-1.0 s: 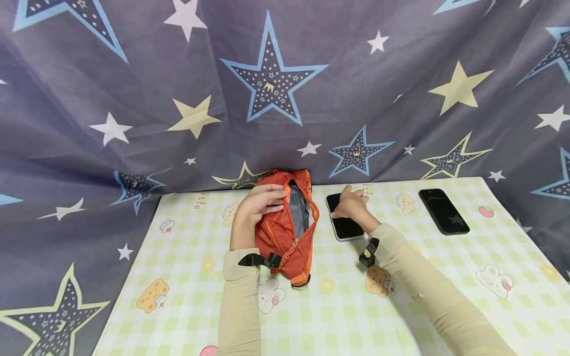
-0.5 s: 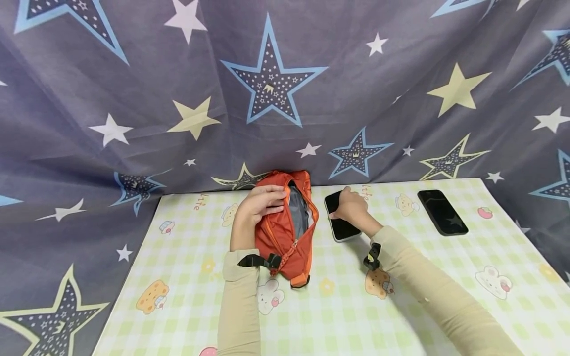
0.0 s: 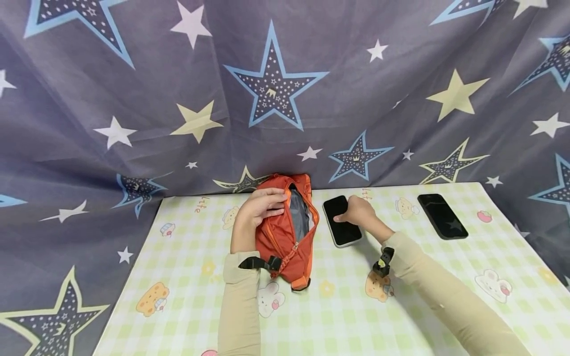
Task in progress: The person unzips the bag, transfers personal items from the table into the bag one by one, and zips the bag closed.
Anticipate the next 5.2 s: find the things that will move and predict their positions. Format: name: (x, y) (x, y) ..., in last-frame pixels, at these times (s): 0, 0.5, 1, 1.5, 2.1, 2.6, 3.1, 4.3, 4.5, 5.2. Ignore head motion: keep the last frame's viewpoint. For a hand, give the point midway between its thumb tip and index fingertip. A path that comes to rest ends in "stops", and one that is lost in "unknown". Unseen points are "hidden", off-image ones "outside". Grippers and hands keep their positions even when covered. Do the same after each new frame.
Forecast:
smartphone in white case: (342, 221) (340, 220) (340, 220) (335, 219) (330, 219) (328, 208) (327, 208) (329, 187) (327, 188) (323, 196)
right hand: (333, 214) (337, 210) (338, 210) (334, 208) (329, 209) (327, 200) (326, 200) (332, 182) (330, 182) (325, 186)

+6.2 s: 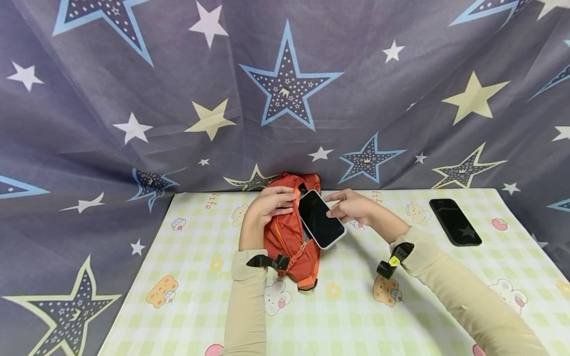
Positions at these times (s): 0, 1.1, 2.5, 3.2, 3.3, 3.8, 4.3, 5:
smartphone in white case: (321, 220) (313, 220) (306, 212) (304, 207) (303, 205) (303, 202) (303, 207) (301, 209)
right hand: (318, 207) (318, 220) (308, 215) (301, 208) (298, 207) (304, 199) (299, 211) (294, 216)

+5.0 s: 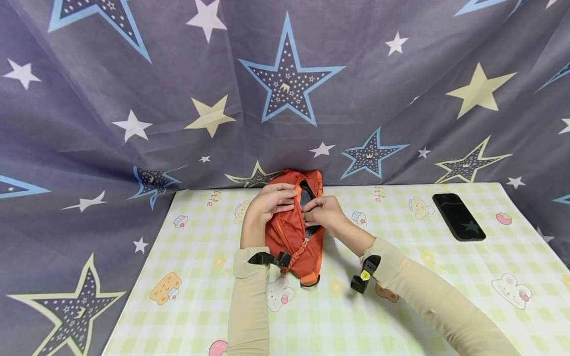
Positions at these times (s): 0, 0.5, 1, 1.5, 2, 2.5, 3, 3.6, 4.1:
right hand: (296, 212) (297, 215) (298, 218) (298, 221) (299, 219) (311, 213) (338, 201) (391, 182) (408, 182)

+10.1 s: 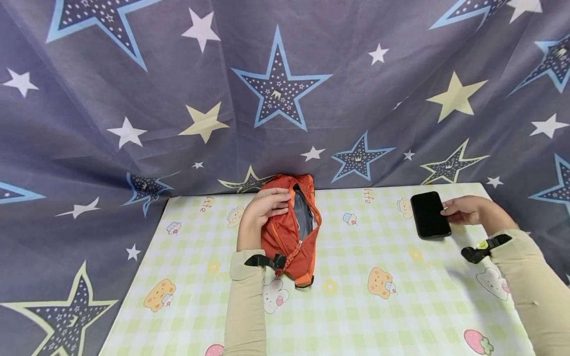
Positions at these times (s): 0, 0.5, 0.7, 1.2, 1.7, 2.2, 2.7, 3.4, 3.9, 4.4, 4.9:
black smartphone: hidden hidden hidden (400, 210) (382, 210) (365, 211) (354, 209) (349, 210) (344, 208) (339, 210) (332, 210)

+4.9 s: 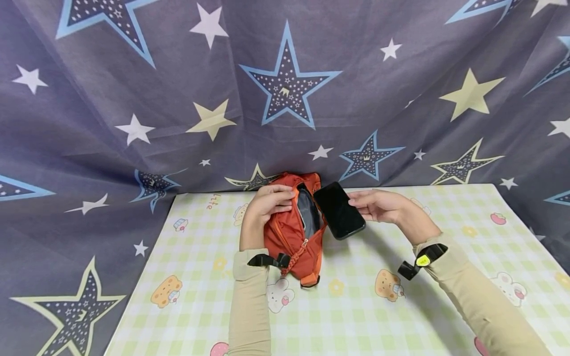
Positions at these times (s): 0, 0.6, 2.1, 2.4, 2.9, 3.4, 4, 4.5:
black smartphone: (339, 210) (329, 213) (315, 218) (314, 218) stops
right hand: (339, 201) (330, 201) (312, 210) stops

